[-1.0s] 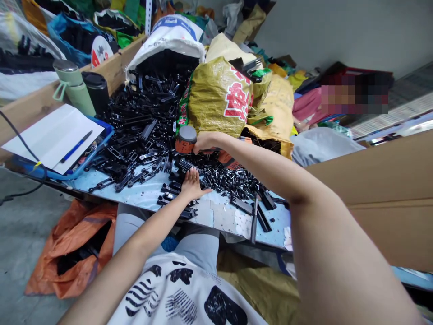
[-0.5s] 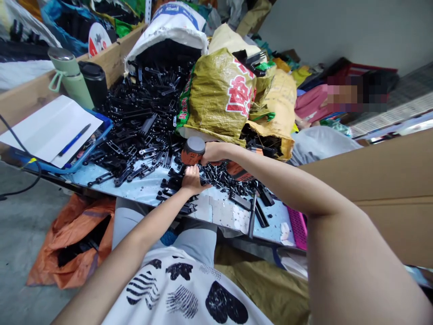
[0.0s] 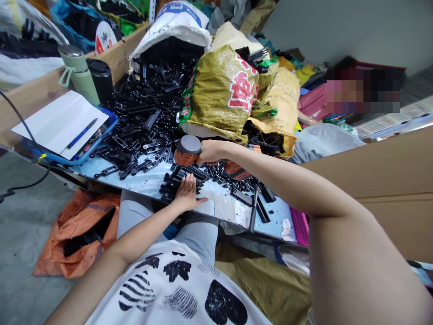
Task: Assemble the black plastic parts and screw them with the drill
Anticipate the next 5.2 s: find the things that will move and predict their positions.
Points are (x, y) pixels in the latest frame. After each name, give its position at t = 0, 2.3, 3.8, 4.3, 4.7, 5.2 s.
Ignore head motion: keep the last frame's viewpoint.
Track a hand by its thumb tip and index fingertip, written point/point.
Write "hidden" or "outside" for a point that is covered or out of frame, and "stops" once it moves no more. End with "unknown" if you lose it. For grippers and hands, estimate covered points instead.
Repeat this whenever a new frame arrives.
orange and grey cordless drill: (206, 157) (235, 153) (239, 184) (236, 194) (242, 218) (251, 252)
left hand: (208, 200)/(194, 178) (190, 205)/(192, 185) (189, 204)/(190, 185) (188, 204)/(190, 186) (189, 205)/(190, 186) (303, 255)/(293, 235)
right hand: (199, 166)/(200, 164) (224, 159)/(225, 157) (230, 191)/(228, 185) (226, 203)/(223, 195) unknown

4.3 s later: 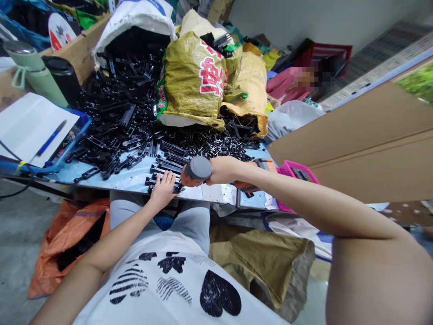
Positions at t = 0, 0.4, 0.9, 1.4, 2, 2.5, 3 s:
orange and grey cordless drill: (215, 173) (223, 193) (234, 222) (233, 226) (248, 227) (295, 187) hidden
left hand: (177, 193)/(175, 176) (177, 194)/(176, 176) (270, 209)/(262, 196) (271, 205)/(269, 199) (245, 194)/(251, 192) (200, 184)/(195, 184) (159, 189)/(156, 186)

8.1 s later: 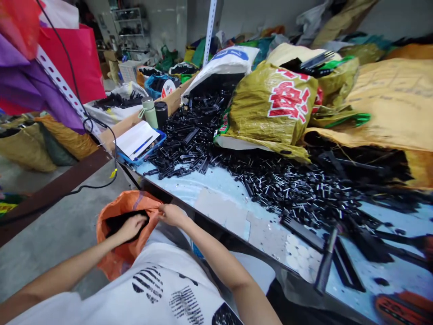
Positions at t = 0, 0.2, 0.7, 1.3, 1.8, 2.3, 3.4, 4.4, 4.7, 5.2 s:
orange woven sack: (127, 230) (139, 202) stops
black plastic channel piece: hidden hidden hidden (180, 129) (225, 175) (235, 209) (236, 200) (221, 202) stops
thin black plastic link arm: hidden hidden hidden hidden hidden (213, 191) (232, 195) (209, 193) (204, 192) (205, 192)
long black plastic bar: hidden hidden hidden hidden hidden hidden hidden hidden (297, 172) (250, 209)
left hand: (147, 211)/(148, 208) (159, 178)/(152, 164) (179, 166)/(171, 153) (173, 158)/(174, 153) (184, 173)/(184, 174) (210, 194)/(212, 190) (231, 195)/(238, 189) (217, 198)/(224, 195) (225, 207)/(230, 202) (231, 218)/(232, 204)
right hand: (157, 217)/(160, 213) (157, 219)/(158, 214) (182, 180)/(181, 180) (190, 132)/(188, 134) (226, 168)/(220, 168) (238, 212)/(241, 202) (237, 199)/(235, 188) (327, 163)/(330, 165) (286, 194)/(284, 192) (238, 222)/(242, 223)

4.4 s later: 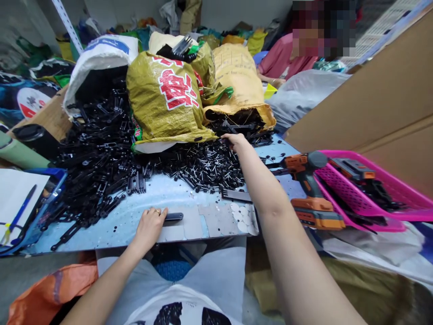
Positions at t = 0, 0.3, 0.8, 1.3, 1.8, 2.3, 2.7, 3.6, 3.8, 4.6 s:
thin black plastic link arm: (151, 219) (147, 220) (147, 222) (146, 221) (152, 228) (152, 228) (151, 227) (153, 230) hidden hidden
long black plastic bar: hidden (205, 171) (188, 232) (187, 228) (186, 226) (186, 226) (186, 226) (186, 226) (186, 226) (184, 218)
left hand: (162, 218)/(168, 209) (174, 222)/(176, 212) (183, 233)/(178, 215) (185, 230)/(179, 216) (166, 182)/(169, 181) (143, 210)/(145, 211) (141, 210)/(144, 212) (156, 229)/(151, 232) (158, 225)/(155, 230) (181, 223)/(176, 210)
right hand: (223, 136)/(226, 137) (211, 182)/(209, 179) (190, 232)/(195, 226) (191, 226)/(196, 220) (187, 177)/(188, 177) (176, 171)/(173, 170) (182, 202)/(178, 199) (148, 223)/(144, 210) (148, 218)/(144, 209) (187, 223)/(180, 211)

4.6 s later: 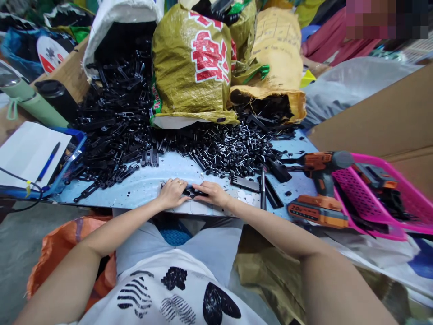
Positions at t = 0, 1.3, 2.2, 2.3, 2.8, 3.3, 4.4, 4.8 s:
black plastic channel piece: (184, 190) (195, 255) hidden hidden hidden hidden hidden hidden
long black plastic bar: (200, 192) (223, 265) hidden hidden hidden hidden hidden hidden
black plastic channel piece: (245, 184) (245, 184) (220, 176) (214, 176) (195, 181) (185, 186) (189, 193) (183, 192)
thin black plastic link arm: hidden hidden hidden hidden hidden (170, 181) (173, 180) (161, 188)
left hand: (191, 198)/(187, 186) (186, 259)/(205, 231) (181, 168)/(186, 163) (180, 165)/(183, 158) (132, 139)/(128, 134) (173, 182)/(175, 172) (185, 194)/(195, 190) (178, 192)/(187, 187)
right hand: (196, 199)/(192, 187) (178, 217)/(175, 202) (217, 181)/(220, 171) (211, 181)/(213, 172) (194, 174)/(191, 173) (186, 177)/(181, 169) (249, 134)/(253, 127) (260, 122)/(263, 118)

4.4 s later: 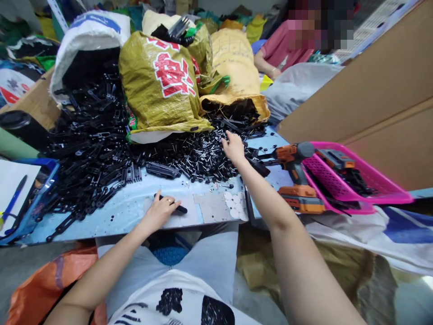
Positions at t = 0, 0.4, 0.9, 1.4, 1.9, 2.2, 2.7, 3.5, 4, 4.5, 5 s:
black plastic channel piece: (174, 206) (167, 205) (164, 208) (162, 206) (159, 206) (167, 203) (167, 203) (164, 203) (165, 204) (179, 283) (161, 223)
thin black plastic link arm: (156, 196) (145, 207) (143, 210) (141, 210) (137, 209) (158, 214) (158, 214) (157, 214) (160, 218) (163, 279) hidden
long black plastic bar: hidden hidden (221, 121) (182, 214) (177, 208) (189, 207) (197, 206) (184, 206) (186, 209) (201, 284) hidden
left hand: (170, 208)/(180, 202) (163, 207)/(172, 200) (166, 209)/(169, 202) (176, 211)/(174, 200) (175, 216)/(170, 203) (177, 170)/(177, 165) (160, 170)/(163, 169) (146, 201)/(151, 200) (159, 211)/(162, 199) (158, 257)/(164, 259) (159, 243)/(158, 214)
right hand: (222, 139)/(224, 132) (231, 126)/(233, 123) (226, 126)/(228, 122) (184, 217)/(188, 212) (181, 211)/(184, 205) (189, 210)/(192, 204) (199, 157)/(196, 155) (183, 202)/(179, 201) (186, 213)/(184, 199) (202, 267)/(201, 256) (155, 201)/(147, 199)

